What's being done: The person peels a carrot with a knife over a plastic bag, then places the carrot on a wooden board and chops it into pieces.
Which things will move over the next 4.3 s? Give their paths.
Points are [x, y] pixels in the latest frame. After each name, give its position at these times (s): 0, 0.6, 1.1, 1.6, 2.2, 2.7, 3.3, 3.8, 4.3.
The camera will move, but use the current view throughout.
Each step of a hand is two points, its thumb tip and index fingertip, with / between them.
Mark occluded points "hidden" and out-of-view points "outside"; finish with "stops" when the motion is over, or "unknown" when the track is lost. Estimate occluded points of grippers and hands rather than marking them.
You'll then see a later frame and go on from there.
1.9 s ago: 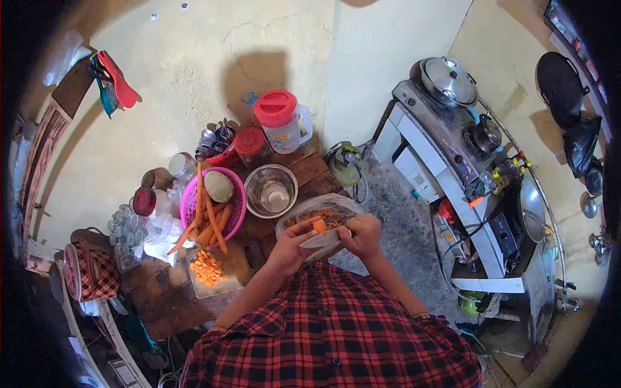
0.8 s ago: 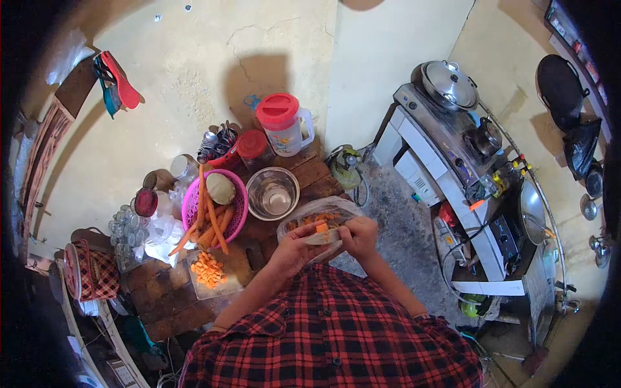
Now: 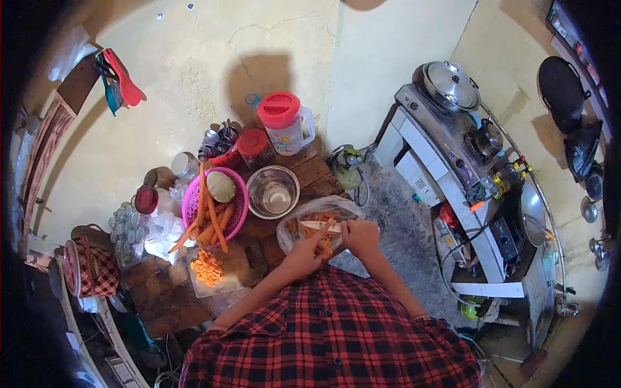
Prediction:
short carrot piece: [324, 248] [315, 229] [316, 224] [319, 222] [320, 224] [321, 223] [325, 227] stops
kitchen knife: [324, 226] [344, 218] [328, 235] [326, 238] [325, 240] [324, 241] [325, 245] stops
left hand: [326, 251]/[327, 223] [311, 231]/[316, 219] [311, 227]/[316, 212] [313, 227]/[317, 210] [316, 228]/[319, 211] [315, 228]/[318, 212] [319, 230]/[322, 214] [319, 233]/[324, 217] [322, 237]/[326, 223]
right hand: [343, 223]/[352, 230] [365, 219]/[369, 227] [346, 224]/[353, 232] [345, 225]/[352, 231] [344, 226]/[353, 232] [344, 226]/[352, 233] [346, 229]/[352, 234] stops

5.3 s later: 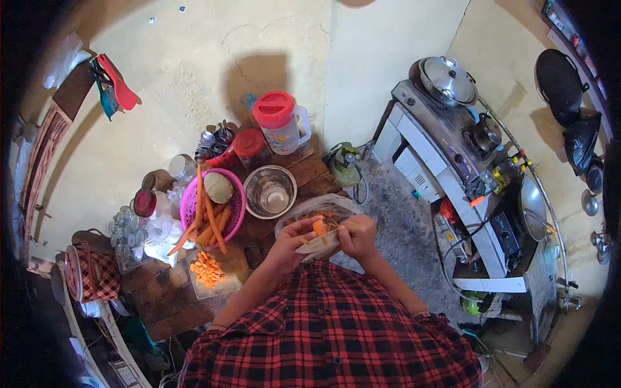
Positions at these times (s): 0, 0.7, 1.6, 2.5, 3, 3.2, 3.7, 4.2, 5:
short carrot piece: [319, 228] [321, 230] [328, 239] [328, 251] [311, 221] [311, 221] [312, 223] stops
kitchen knife: [323, 242] [325, 242] [319, 240] [332, 226] [340, 220] [322, 235] [321, 240] stops
left hand: [313, 233]/[319, 216] [316, 235]/[322, 221] [328, 246]/[330, 228] [328, 255]/[335, 221] [307, 224]/[311, 211] [305, 224]/[310, 209] [305, 227]/[310, 212] [312, 231]/[316, 216] [308, 230]/[312, 217]
right hand: [341, 225]/[346, 232] [341, 227]/[347, 234] [337, 224]/[341, 232] [350, 226]/[357, 232] [359, 218]/[362, 227] [342, 223]/[348, 227] [340, 225]/[354, 232] stops

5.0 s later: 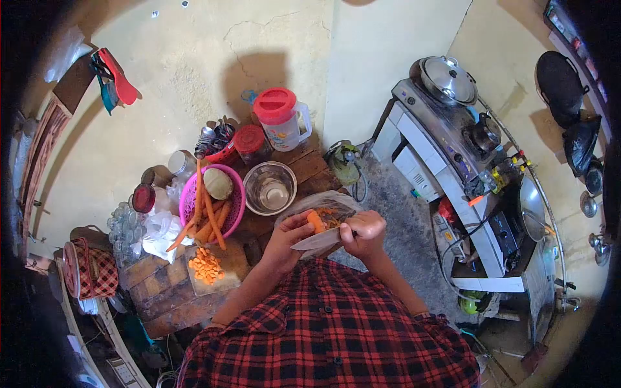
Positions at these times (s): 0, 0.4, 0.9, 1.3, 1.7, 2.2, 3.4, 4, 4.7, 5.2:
short carrot piece: [316, 222] [316, 222] [319, 223] [320, 224] [326, 228] [322, 228] [321, 236] [309, 219] [313, 223] [315, 226]
kitchen knife: [321, 240] [322, 239] [321, 240] [322, 241] [321, 242] [323, 239] [332, 222] [322, 236] [320, 241] [322, 244]
left hand: [309, 225]/[313, 212] [309, 225]/[312, 211] [312, 227]/[316, 213] [315, 228]/[318, 215] [322, 235]/[328, 223] [315, 231]/[321, 221] [322, 247]/[324, 215] [306, 224]/[310, 210] [309, 228]/[311, 210] [312, 232]/[315, 213]

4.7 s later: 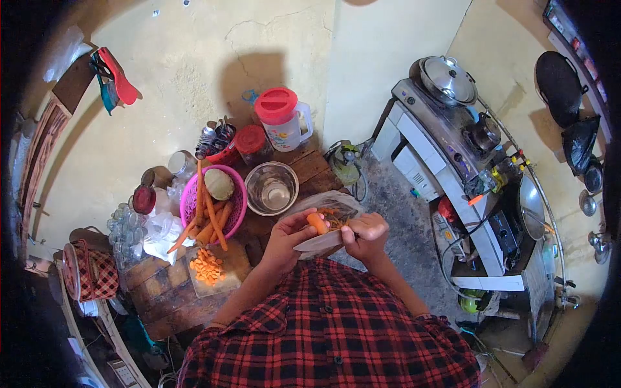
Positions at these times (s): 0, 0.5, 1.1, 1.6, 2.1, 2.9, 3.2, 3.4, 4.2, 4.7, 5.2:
short carrot piece: [317, 223] [319, 226] [324, 231] [324, 230] [321, 225] [325, 225] [324, 226] [322, 226] [324, 228] stops
kitchen knife: [324, 241] [326, 244] [331, 249] [337, 243] [329, 242] stops
left hand: [313, 228]/[315, 210] [316, 232]/[319, 213] [319, 234]/[324, 216] [320, 234]/[325, 219] [315, 228]/[320, 211] [317, 227]/[322, 210] [317, 228]/[322, 211] [316, 229]/[320, 212] [319, 233]/[323, 214] [321, 235]/[326, 219] [323, 238]/[329, 222]

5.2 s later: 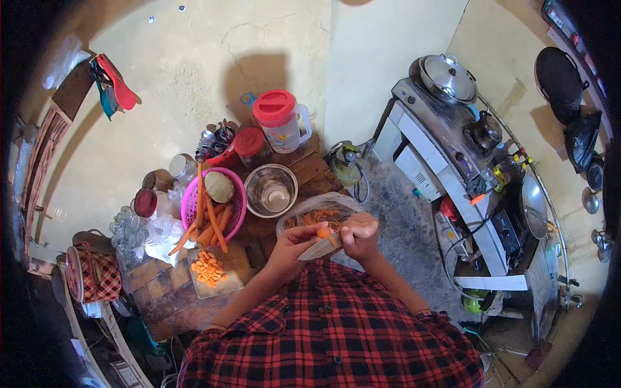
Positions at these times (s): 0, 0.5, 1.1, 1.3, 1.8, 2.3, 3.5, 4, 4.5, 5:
short carrot piece: [323, 234] [329, 237] [300, 226] [301, 224] [313, 221] [328, 240] [315, 231] [315, 227] [324, 220] [316, 214]
kitchen knife: [324, 246] [324, 237] [332, 220] [335, 213] [319, 228] [317, 225] [323, 205] [324, 214] [351, 204] [351, 214]
left hand: [319, 241]/[326, 224] [318, 241]/[325, 231] [293, 229]/[292, 209] [294, 228]/[291, 208] [308, 232]/[303, 211] [320, 243]/[311, 219] [305, 220]/[309, 217] [310, 225]/[306, 213] [308, 229]/[308, 219] [312, 216]/[315, 209]
right hand: [339, 228]/[348, 235] [340, 226]/[348, 232] [331, 226]/[358, 226] [331, 226]/[358, 224] [338, 215]/[341, 224] [334, 216]/[339, 225] [314, 237]/[323, 221] [325, 229]/[328, 221] [331, 227]/[335, 218] [338, 219]/[349, 226]

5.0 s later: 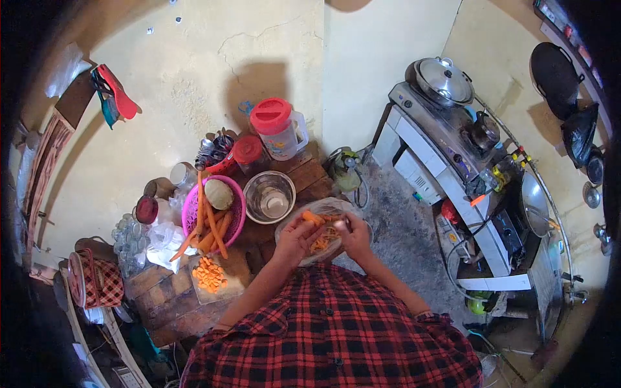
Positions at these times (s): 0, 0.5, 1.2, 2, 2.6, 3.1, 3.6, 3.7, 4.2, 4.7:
short carrot piece: [312, 218] [314, 222] [317, 225] [315, 228] [318, 229] [326, 234] [309, 236] [302, 231] [299, 225] [305, 229]
kitchen knife: [346, 218] [326, 238] [326, 241] [320, 245] [326, 239] [324, 237] [329, 217] [326, 220] [327, 235] [318, 246]
left hand: [308, 221]/[311, 214] [308, 225]/[312, 210] [312, 231]/[317, 214] [311, 235]/[316, 218] [316, 235]/[321, 219] [328, 243]/[329, 225] [306, 241]/[308, 222] [296, 237]/[298, 219] [291, 227]/[293, 210] [297, 233]/[301, 212]
right hand: [334, 223]/[345, 229] [348, 222]/[355, 233] [348, 225]/[354, 235] [343, 227]/[351, 238] [343, 223]/[348, 233] [343, 220]/[349, 231] [342, 214]/[356, 222] [336, 220]/[357, 224] [347, 216]/[355, 229] [341, 227]/[354, 238]

